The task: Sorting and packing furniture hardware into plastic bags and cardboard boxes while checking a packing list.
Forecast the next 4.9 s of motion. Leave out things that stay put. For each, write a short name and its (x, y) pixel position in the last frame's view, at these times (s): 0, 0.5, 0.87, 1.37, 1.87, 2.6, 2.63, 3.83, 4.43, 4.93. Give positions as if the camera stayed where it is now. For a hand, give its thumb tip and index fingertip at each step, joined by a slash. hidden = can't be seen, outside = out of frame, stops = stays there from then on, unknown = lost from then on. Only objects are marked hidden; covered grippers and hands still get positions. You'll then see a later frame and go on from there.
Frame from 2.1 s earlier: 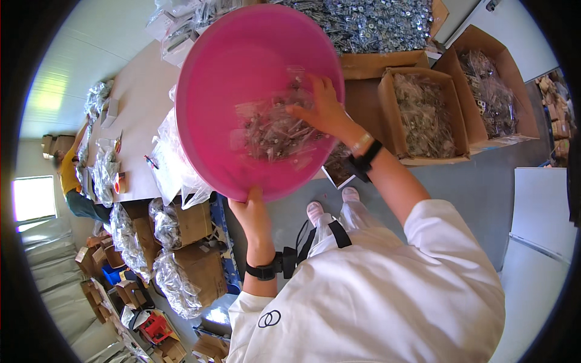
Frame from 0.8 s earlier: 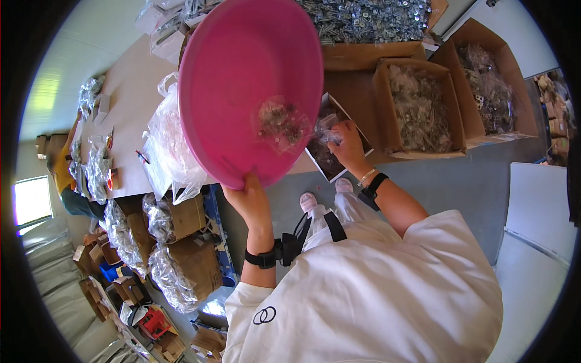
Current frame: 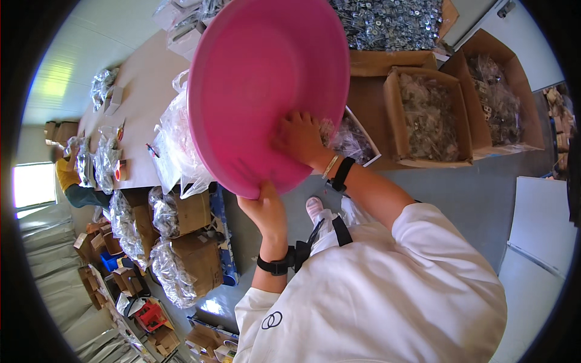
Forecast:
pink plastic basin: (269, 95) (263, 95) (223, 145) (273, 279) (291, 342) outside outside (339, 362) stops
left hand: (263, 177)/(259, 170) (264, 174)/(258, 168) (237, 233)/(228, 227) (290, 330)/(288, 325) outside outside outside outside outside outside
right hand: (277, 138)/(286, 117) (338, 142)/(336, 135) (317, 151)/(315, 142) (307, 284)/(306, 277) (282, 343)/(286, 341) outside outside outside outside outside

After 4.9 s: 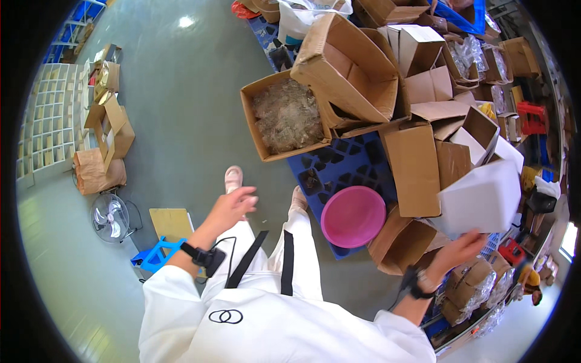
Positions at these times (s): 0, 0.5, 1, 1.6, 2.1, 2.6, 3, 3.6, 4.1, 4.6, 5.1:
white cardboard box: (481, 198) (241, 137) (222, 108) (229, 107) (243, 119) (247, 119) (250, 122) (251, 125) (250, 121) (252, 118) (256, 118)
handful of bagged screws: hidden hidden hidden hidden (292, 101) (291, 100) (289, 98) (293, 94) (248, 125) (249, 124) (253, 123)
left hand: (252, 203)/(251, 190) (219, 139)/(216, 132) (204, 119)/(204, 118) (210, 119)/(212, 125) (221, 137)/(223, 125) (229, 133)/(226, 124) (230, 140)/(229, 122) (230, 139)/(230, 120) (227, 133)/(232, 118) stops
right hand: (471, 227)/(474, 221) (240, 151)/(240, 148) (283, 105)/(304, 86) (284, 115)/(293, 94) (281, 112)/(286, 94) (281, 109)/(286, 92) (283, 105)/(288, 92) (283, 98)/(292, 94) (262, 108)/(268, 103) (277, 124)/(297, 109) (289, 122)/(295, 110)

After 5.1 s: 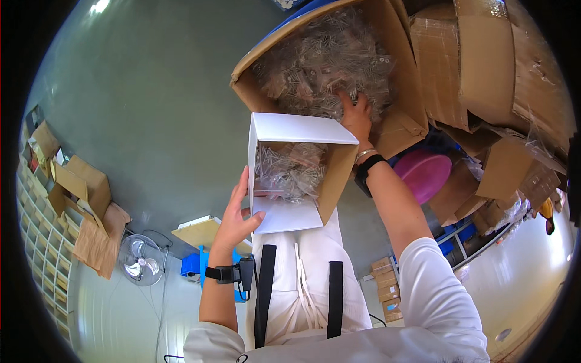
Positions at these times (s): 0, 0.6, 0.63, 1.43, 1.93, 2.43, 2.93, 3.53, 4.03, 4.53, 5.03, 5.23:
white cardboard box: (298, 171) (291, 175) (294, 175) (299, 178) (297, 177) (299, 179) (300, 177) (293, 183) (299, 180) stops
handful of bagged screws: (350, 94) (384, 142) (392, 154) (291, 192) (288, 191) (291, 194) (291, 190) hidden hidden hidden hidden hidden
handful of bagged screws: hidden hidden hidden hidden (324, 51) (324, 51) (329, 57) (331, 217) (293, 188) stops
handful of bagged screws: hidden hidden hidden hidden hidden hidden hidden hidden hidden (324, 85) (332, 84) (342, 86)
right hand: (334, 118)/(340, 93) (375, 151)/(390, 127) (380, 168)/(399, 142) (337, 65)/(353, 38) (289, 72)/(315, 23) (306, 64)/(307, 35) (323, 70)/(324, 46) (318, 231)/(314, 196) (339, 83)/(363, 50) (312, 111)/(303, 76) (325, 101)/(316, 81) (340, 95)/(340, 74)

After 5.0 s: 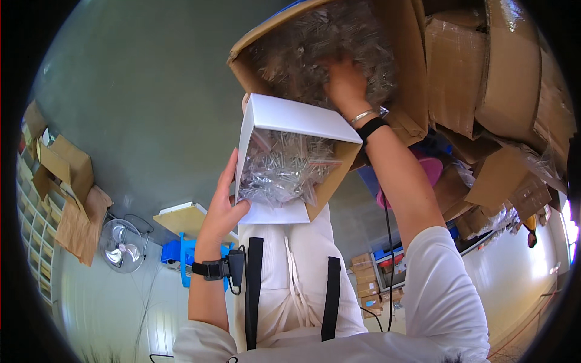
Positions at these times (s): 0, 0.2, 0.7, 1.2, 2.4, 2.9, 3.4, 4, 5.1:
white cardboard box: (292, 159) (296, 160) (294, 163) (298, 158) (295, 159) (291, 162) (289, 159) (348, 240) (413, 325)
handful of bagged screws: (341, 65) (352, 69) (336, 202) (286, 173) (282, 172) (281, 175) hidden hidden hidden
handful of bagged screws: hidden hidden hidden (385, 77) (359, 79) (408, 178) (282, 162) hidden hidden
left hand: (244, 202)/(236, 152) (246, 201)/(238, 152) (246, 203)/(240, 150) (250, 197)/(241, 144) (245, 203)/(239, 150) (243, 206)/(236, 153) (244, 201)/(237, 147) (274, 291)/(309, 227) (422, 323)/(420, 317)
right hand: (331, 82)/(325, 60) (349, 78)/(352, 56) (340, 227)/(341, 199) (364, 77)/(397, 67) (354, 90)/(364, 68) (391, 192)/(419, 163) (338, 171)/(349, 132) (392, 232)/(411, 186) (403, 335)/(402, 326)

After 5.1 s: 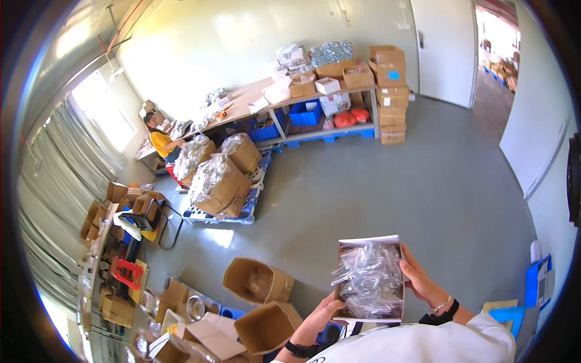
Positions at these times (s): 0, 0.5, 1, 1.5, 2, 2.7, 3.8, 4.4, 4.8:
white cardboard box: (369, 279) (309, 112) (272, 80) (280, 65) (272, 59) (273, 68) (280, 67) stops
large white plastic carrier bag: (278, 90) (278, 90) (278, 90) (278, 90) (278, 90) (278, 90) (283, 82) (285, 84) (280, 78)
left hand: (343, 301)/(350, 290) (302, 147)/(308, 143) (268, 106)/(272, 107) (276, 81)/(280, 82) (269, 73)/(272, 75) (272, 80)/(275, 80) (278, 76)/(280, 79) (273, 83)/(274, 83) (274, 76)/(268, 72)
right hand: (406, 261)/(402, 247) (334, 118)/(337, 119) (285, 85)/(289, 90) (292, 68)/(295, 72) (283, 63)/(286, 66) (281, 72)/(283, 71) (285, 75)/(288, 72) (285, 76)/(285, 77) (274, 77)/(273, 78)

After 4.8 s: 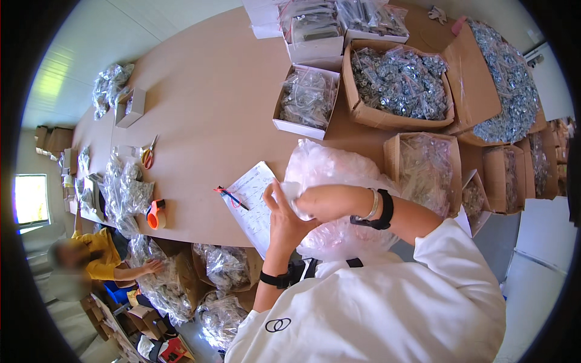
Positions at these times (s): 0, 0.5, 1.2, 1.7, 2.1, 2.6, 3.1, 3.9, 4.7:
white cardboard box: (307, 101) (314, 86) (317, 102) (323, 109) (336, 162) (354, 199) (367, 223) (372, 257) (423, 210)
large white plastic carrier bag: (338, 195) (342, 186) (342, 183) (221, 132) (270, 82) (277, 97) stops
brown carton of pale bagged parts: (424, 172) (424, 172) (424, 172) (424, 172) (424, 172) (424, 172) (420, 166) (402, 168) (343, 166)
left hand: (320, 212)/(274, 180) (363, 241)/(364, 198) (320, 204)/(324, 196) (159, 123)/(161, 117) (243, 68)/(246, 63) (294, 114)/(287, 83) (399, 161)/(388, 160) (369, 167)/(357, 168) (302, 158)/(296, 158)
right hand: (321, 216)/(312, 210) (318, 118)/(327, 116) (340, 125)/(332, 125) (334, 137)/(337, 132) (356, 186)/(355, 186) (373, 224)/(373, 228) (379, 246)/(383, 244) (400, 260)/(395, 254) (440, 229)/(438, 223)

